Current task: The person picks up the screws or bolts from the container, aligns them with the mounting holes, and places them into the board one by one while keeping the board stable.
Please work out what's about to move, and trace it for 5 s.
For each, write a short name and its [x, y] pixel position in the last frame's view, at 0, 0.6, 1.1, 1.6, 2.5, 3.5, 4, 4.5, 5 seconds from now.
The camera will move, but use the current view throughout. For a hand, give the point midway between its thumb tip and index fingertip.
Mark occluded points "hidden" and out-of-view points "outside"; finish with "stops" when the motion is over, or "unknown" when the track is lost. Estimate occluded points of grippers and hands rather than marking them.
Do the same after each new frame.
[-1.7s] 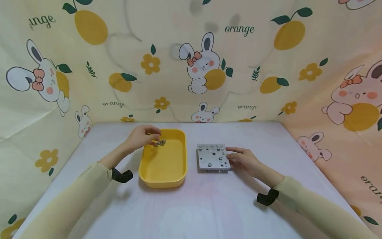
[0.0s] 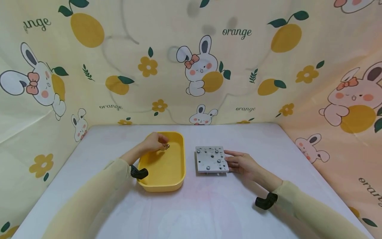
large silver bolt: hidden [179, 158] [181, 161] [180, 157] [201, 150] [213, 155] stops
left hand: [170, 145] [182, 157] [185, 159] [183, 157] [204, 149] [217, 154] [216, 153] [216, 154] [209, 142]

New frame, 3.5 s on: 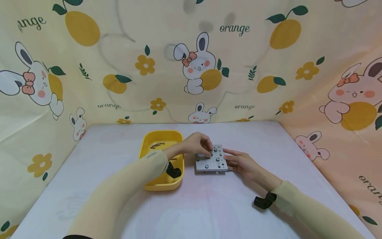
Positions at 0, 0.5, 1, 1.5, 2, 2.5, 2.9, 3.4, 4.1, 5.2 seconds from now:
small silver screw: [174, 159] [174, 159] [174, 159] [174, 159] [174, 159] [172, 162] [173, 164] [172, 165] [172, 168] [172, 170]
left hand: [215, 152] [215, 152] [214, 153] [207, 140] [177, 149] [178, 159] [179, 163] [179, 164] [179, 166] [179, 170]

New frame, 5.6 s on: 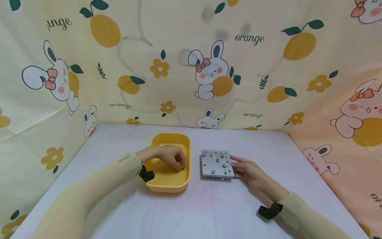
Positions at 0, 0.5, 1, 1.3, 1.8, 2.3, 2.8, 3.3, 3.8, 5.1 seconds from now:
small silver screw: [182, 168] [183, 159] [192, 145] [199, 147] [206, 151] [210, 153] stops
left hand: [185, 169] [187, 158] [196, 143] [202, 145] [209, 149] [214, 150] [216, 151] [216, 152] [216, 154] [180, 143]

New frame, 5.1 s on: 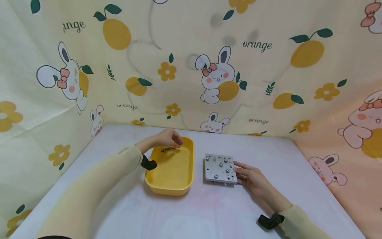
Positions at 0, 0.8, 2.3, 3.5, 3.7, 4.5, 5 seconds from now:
small silver screw: [177, 149] [177, 152] [180, 156] [184, 143] [191, 142] [212, 153] [220, 154]
left hand: [184, 145] [178, 151] [185, 153] [189, 139] [195, 139] [217, 148] [224, 150]

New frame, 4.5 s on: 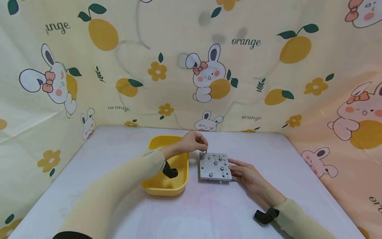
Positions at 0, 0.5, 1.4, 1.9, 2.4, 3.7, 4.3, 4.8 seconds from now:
small silver screw: [206, 151] [214, 152] [214, 153] [214, 153] stops
left hand: [211, 146] [218, 148] [218, 150] [218, 151] [213, 143] [170, 150] [170, 151] [168, 155]

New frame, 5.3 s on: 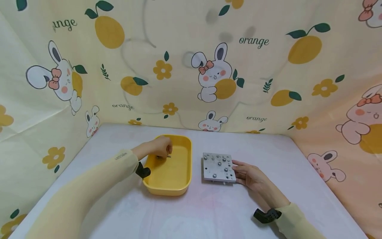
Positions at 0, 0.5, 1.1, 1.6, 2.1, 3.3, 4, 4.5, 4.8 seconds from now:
small silver screw: [168, 157] [169, 160] [174, 164] [175, 163] [177, 150] [230, 162] [232, 172] [229, 173] [229, 173]
left hand: [171, 155] [172, 158] [177, 162] [178, 161] [180, 149] [233, 158] [235, 168] [232, 172] [232, 172]

